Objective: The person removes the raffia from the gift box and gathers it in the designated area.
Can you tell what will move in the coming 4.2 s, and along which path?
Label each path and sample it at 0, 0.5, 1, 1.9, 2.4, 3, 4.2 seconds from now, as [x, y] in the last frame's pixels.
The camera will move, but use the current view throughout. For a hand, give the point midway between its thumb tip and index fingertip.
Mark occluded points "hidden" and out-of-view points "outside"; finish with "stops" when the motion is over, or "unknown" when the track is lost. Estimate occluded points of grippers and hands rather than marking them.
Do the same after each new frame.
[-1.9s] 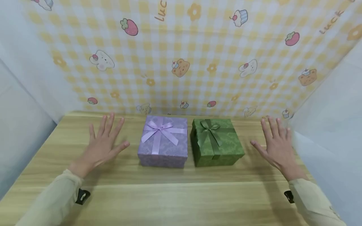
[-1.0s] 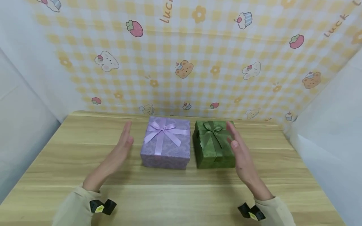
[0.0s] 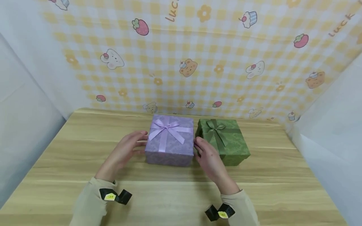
right hand: [195, 139] [190, 143] [186, 142] [184, 143] [185, 142] [187, 142] [191, 139]

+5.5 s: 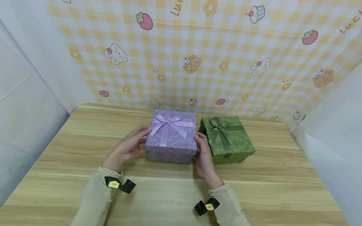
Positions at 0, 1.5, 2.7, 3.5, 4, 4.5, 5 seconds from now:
purple gift box lid with ribbon bow: [172, 131] [172, 128] [180, 122] [166, 120] [153, 124] [127, 116] [117, 116]
left hand: [149, 129] [149, 127] [143, 115] [131, 114] [120, 109] [92, 104] [82, 106]
right hand: [193, 135] [194, 133] [217, 125] [200, 128] [184, 134] [185, 135] [188, 136]

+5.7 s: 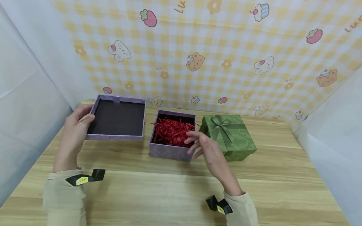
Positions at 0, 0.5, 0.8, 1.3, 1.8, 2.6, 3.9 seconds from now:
purple gift box lid with ribbon bow: [118, 118] [119, 126] [126, 132] [127, 133] [128, 135] [125, 134] [125, 134]
left hand: [89, 108] [94, 117] [104, 123] [105, 124] [106, 126] [147, 120] [166, 138]
right hand: [191, 136] [189, 138] [187, 139] [182, 144] [180, 151] stops

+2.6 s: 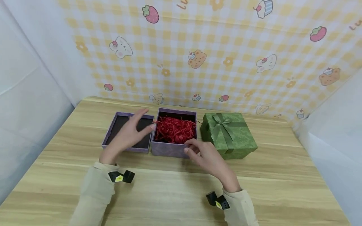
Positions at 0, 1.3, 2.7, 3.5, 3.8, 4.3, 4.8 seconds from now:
left hand: [148, 117] [167, 136] [162, 128] stops
right hand: [182, 149] [182, 149] [182, 148] [181, 148] [182, 140] [179, 124] [171, 123]

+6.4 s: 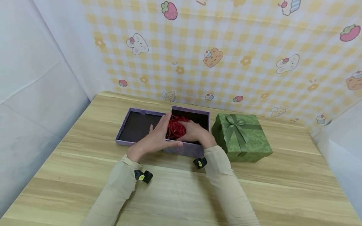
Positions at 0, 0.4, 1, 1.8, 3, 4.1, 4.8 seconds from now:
bunch of red raffia: [178, 127] [178, 128] [178, 130] [177, 131] [180, 125] [183, 120] [188, 120]
right hand: [174, 131] [175, 132] [175, 135] [176, 138] [178, 124] [182, 117] [187, 115]

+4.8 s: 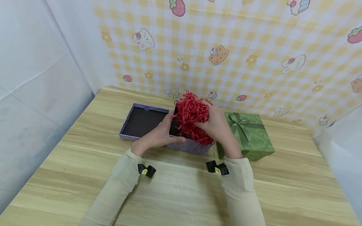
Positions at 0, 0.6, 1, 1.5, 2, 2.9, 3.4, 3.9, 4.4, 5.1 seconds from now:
bunch of red raffia: [193, 117] [198, 121] [204, 130] [211, 142] [202, 153] [187, 164] [183, 169] [182, 168] stops
right hand: [191, 112] [196, 115] [202, 124] [209, 138] [199, 151] [182, 161] [181, 162] [178, 162] stops

